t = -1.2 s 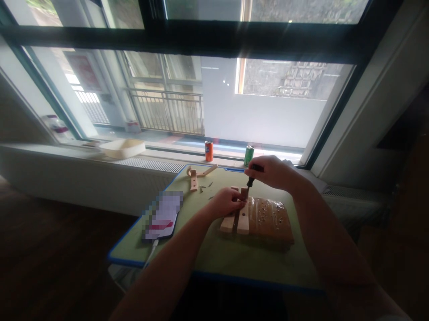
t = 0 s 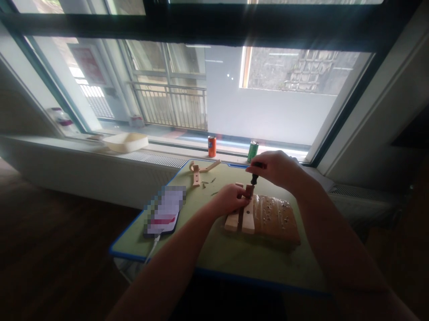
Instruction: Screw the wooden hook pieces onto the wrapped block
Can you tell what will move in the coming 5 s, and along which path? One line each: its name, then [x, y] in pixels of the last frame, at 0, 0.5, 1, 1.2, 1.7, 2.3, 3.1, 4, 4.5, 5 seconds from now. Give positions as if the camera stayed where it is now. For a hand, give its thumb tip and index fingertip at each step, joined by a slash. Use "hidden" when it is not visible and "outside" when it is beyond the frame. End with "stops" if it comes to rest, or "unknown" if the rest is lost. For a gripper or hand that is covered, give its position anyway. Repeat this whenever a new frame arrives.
right hand: [249, 170]/[251, 168] [250, 169]/[259, 171] [251, 164]/[252, 166] [253, 162]/[252, 166] [248, 165]/[250, 165] [247, 166]/[247, 164] [259, 168]/[251, 159] [255, 164]/[256, 170] [256, 169]/[256, 173] [254, 167]/[252, 168]

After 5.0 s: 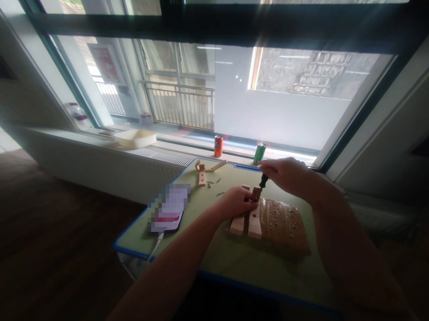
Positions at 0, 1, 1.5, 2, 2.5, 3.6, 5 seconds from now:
right hand: [263, 169]/[260, 170] [261, 170]/[259, 169] [259, 171]/[260, 169] [261, 169]/[264, 171] [264, 169]/[275, 178] [264, 172]/[267, 176] [262, 171]/[262, 170]

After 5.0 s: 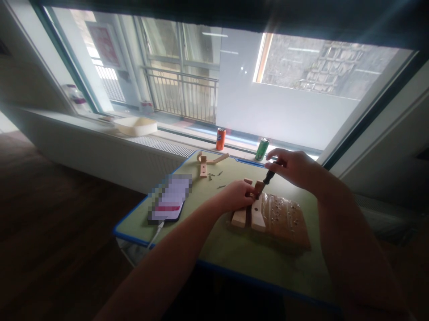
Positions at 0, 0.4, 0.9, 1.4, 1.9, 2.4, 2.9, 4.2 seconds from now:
right hand: [268, 165]/[267, 164] [270, 166]/[281, 175] [271, 166]/[280, 175] [275, 170]/[270, 170] [272, 167]/[267, 167] [268, 167]/[269, 169] [271, 164]/[284, 175] [266, 166]/[276, 174]

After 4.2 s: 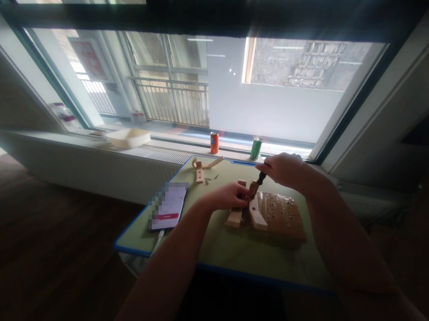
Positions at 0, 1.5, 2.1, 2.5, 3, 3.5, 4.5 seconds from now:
black-handled screwdriver: [261, 178] [258, 178] [259, 180] [261, 182] [282, 169] [279, 155] [254, 154]
left hand: [248, 207]/[255, 206] [248, 210]/[255, 204] [249, 210]/[254, 206] [247, 206]/[256, 202] [250, 202]/[253, 200] [257, 211]/[257, 204] [221, 188]/[221, 190]
right hand: [257, 167]/[268, 173] [256, 170]/[256, 167] [255, 172]/[260, 173] [252, 172]/[269, 176] [285, 147]/[285, 161] [290, 138]/[287, 150] [263, 152]/[261, 151]

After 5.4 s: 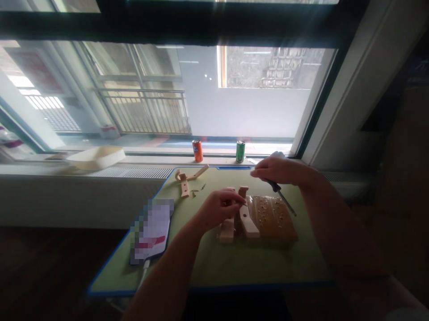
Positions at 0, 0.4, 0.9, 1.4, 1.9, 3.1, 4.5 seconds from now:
black-handled screwdriver: [278, 190] [273, 210] [273, 212] [273, 213] [261, 188] [248, 190] [254, 197]
left hand: [242, 206]/[246, 204] [244, 211]/[249, 209] [244, 208]/[247, 208] [246, 211]/[248, 210] [247, 215]/[248, 213] [248, 217]/[247, 214] [247, 218]/[249, 216]
right hand: [252, 172]/[264, 181] [254, 216]/[260, 210] [253, 220]/[257, 213] [253, 221]/[257, 214] [255, 182]/[255, 179] [243, 180]/[239, 174] [249, 182]/[270, 188]

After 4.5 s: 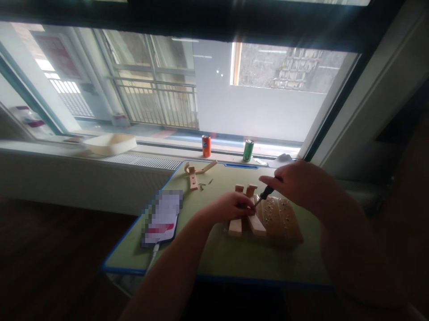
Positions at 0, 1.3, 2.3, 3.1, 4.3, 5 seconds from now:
right hand: [262, 179]/[280, 187] [264, 188]/[266, 164] [265, 185]/[261, 176] [270, 179]/[264, 173] [265, 185]/[266, 183] [264, 185]/[265, 178]

